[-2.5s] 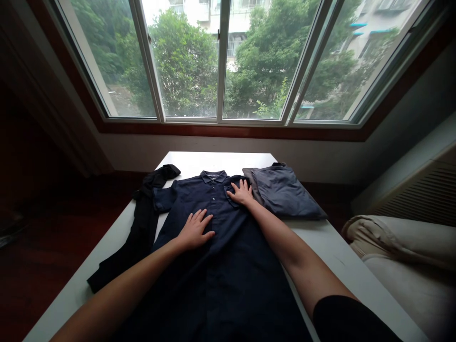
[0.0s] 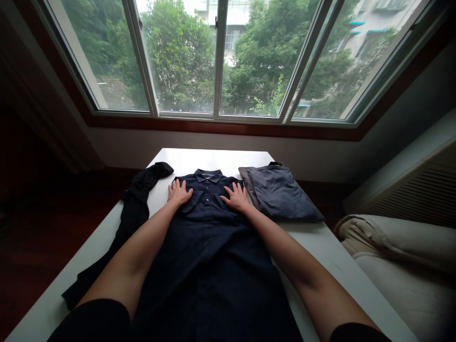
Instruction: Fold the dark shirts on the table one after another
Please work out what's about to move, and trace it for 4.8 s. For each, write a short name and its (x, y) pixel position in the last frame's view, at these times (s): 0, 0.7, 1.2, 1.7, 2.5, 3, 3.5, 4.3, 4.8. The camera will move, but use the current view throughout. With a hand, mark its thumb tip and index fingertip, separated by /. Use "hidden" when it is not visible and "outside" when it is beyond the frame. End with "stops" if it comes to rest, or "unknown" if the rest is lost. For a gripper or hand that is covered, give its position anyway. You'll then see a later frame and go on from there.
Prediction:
navy button-up shirt: (208, 245) (205, 247) (205, 247) (205, 247) (205, 247) (201, 250) (199, 243) (191, 248) (180, 256)
left hand: (192, 189)/(184, 181) (192, 186)/(186, 178) (193, 189)/(189, 181) (190, 191)/(187, 184) (161, 284)/(172, 258) outside outside (187, 310)/(199, 275) outside
right hand: (221, 196)/(226, 187) (220, 190)/(227, 181) (220, 190)/(225, 181) (222, 192)/(223, 185) (251, 280)/(240, 256) (241, 184)/(238, 183) (236, 185)/(233, 178) (240, 172)/(240, 172) (218, 161)/(216, 160)

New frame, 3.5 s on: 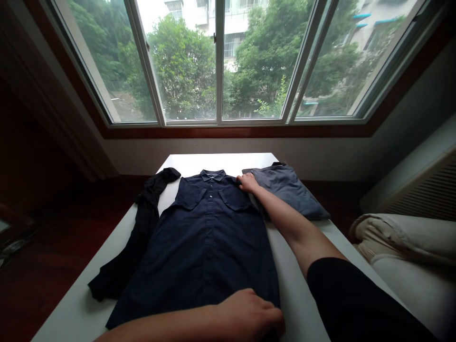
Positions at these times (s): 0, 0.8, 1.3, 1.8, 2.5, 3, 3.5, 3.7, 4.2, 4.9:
navy button-up shirt: (207, 243) (198, 247) (188, 255) (179, 251) (176, 253) (180, 250) (184, 258) (185, 255) (185, 254) (188, 250)
left hand: outside/(279, 337) (195, 292)/(205, 265) (148, 334)/(169, 324) (124, 317)/(133, 301) (113, 294)/(120, 286) (181, 331)/(185, 284) unknown
right hand: (240, 187)/(237, 180) (242, 174)/(243, 174) (221, 165)/(220, 164) unknown

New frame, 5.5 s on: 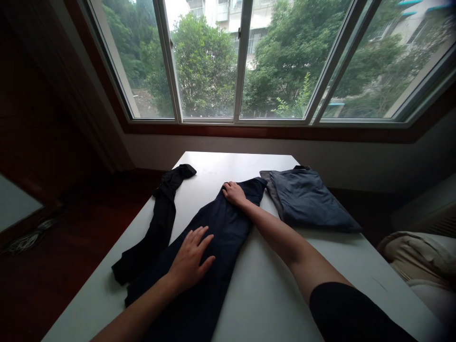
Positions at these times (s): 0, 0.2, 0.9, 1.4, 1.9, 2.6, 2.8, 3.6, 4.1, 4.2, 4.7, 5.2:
left hand: (213, 260)/(216, 238) (232, 308)/(242, 268) (227, 312)/(234, 266) (217, 316)/(227, 270) (211, 325)/(222, 280) (223, 297)/(230, 259) (237, 279)/(242, 247) (249, 287)/(249, 250) (224, 225)/(219, 208) (222, 224)/(218, 207) (228, 247)/(229, 225) (241, 270)/(247, 243)
right hand: (223, 190)/(224, 186) (226, 188)/(225, 183) (253, 184)/(254, 181) (252, 190)/(255, 188) (248, 190)/(253, 186) (247, 185)/(248, 178) (234, 207)/(233, 199) (239, 206)/(239, 194) (243, 208)/(244, 195) (240, 210)/(241, 196) (234, 219)/(235, 202) (241, 209)/(242, 197)

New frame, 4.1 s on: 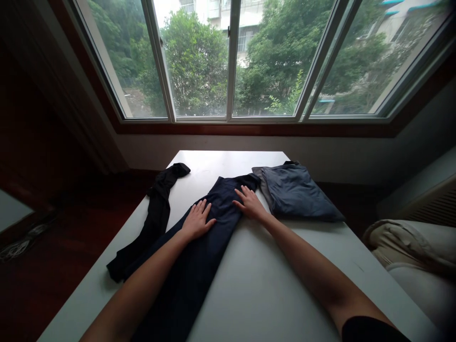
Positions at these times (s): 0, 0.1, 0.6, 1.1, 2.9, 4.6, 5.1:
navy button-up shirt: (195, 241) (195, 241) (195, 241) (195, 241) (195, 244) (253, 210) (259, 214)
left hand: (217, 220)/(212, 204) (215, 219)/(211, 203) (220, 240)/(221, 219) (232, 260)/(238, 234) (215, 249)/(219, 234) (259, 206)/(256, 196) (267, 213)/(264, 204)
right hand: (234, 202)/(236, 191) (232, 205)/(233, 192) (226, 214)/(227, 198) (233, 204)/(234, 192) (245, 179)/(249, 179) (339, 166)/(339, 166) (311, 167)/(310, 167)

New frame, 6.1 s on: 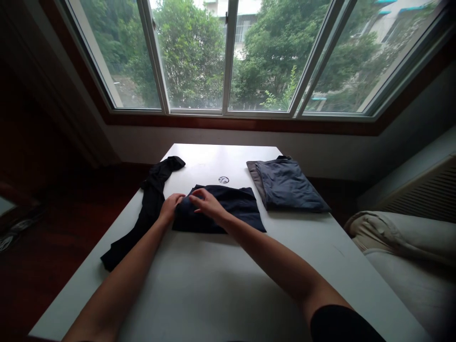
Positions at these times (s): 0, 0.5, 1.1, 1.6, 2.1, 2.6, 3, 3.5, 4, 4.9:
navy button-up shirt: (219, 210) (216, 209) (217, 209) (216, 210) (210, 211) (209, 211) (210, 211) (212, 220) (211, 224) (210, 224)
left hand: (182, 197)/(186, 196) (192, 212)/(191, 200) (213, 218)/(220, 210) (252, 236)/(253, 237) (238, 258)/(235, 246) (233, 253)/(234, 255) (235, 257)/(236, 257) (241, 269)/(240, 267) (230, 246)/(234, 225) (208, 219)/(204, 204)
right hand: (189, 198)/(193, 196) (230, 191)/(228, 192) (238, 201)/(239, 189) (246, 196)/(245, 189) (243, 200)/(245, 199) (245, 197)/(245, 198) (242, 198)/(243, 200) (238, 202)/(239, 206) (235, 206)/(238, 209) (222, 224)/(216, 209)

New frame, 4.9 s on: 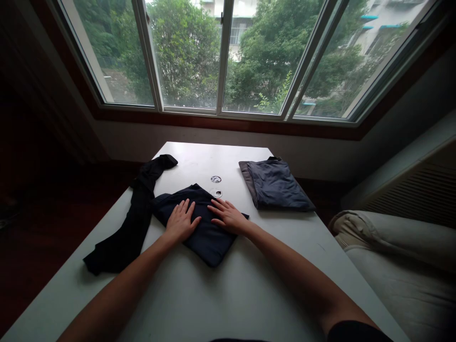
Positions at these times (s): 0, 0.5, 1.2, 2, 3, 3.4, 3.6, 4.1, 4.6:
navy button-up shirt: (202, 222) (202, 222) (200, 223) (213, 242) (282, 181) stops
black garment: (140, 213) (140, 213) (140, 213) (140, 213) (140, 213) (140, 213) (140, 213) (148, 205) (215, 252)
left hand: (199, 217)/(195, 203) (206, 226)/(198, 207) (206, 261)/(219, 246) (182, 210)/(181, 207) (273, 210)/(278, 196) (239, 198)/(246, 189) (184, 183)/(182, 178) (162, 189)/(161, 183) (235, 233)/(240, 231)
right hand: (213, 222)/(207, 207) (206, 211)/(200, 201) (206, 199)/(205, 191) (233, 229)/(228, 224) (301, 188)/(301, 185) (299, 184)/(301, 179) (275, 191)/(274, 184) (273, 193)/(271, 186) (242, 196)/(239, 193)

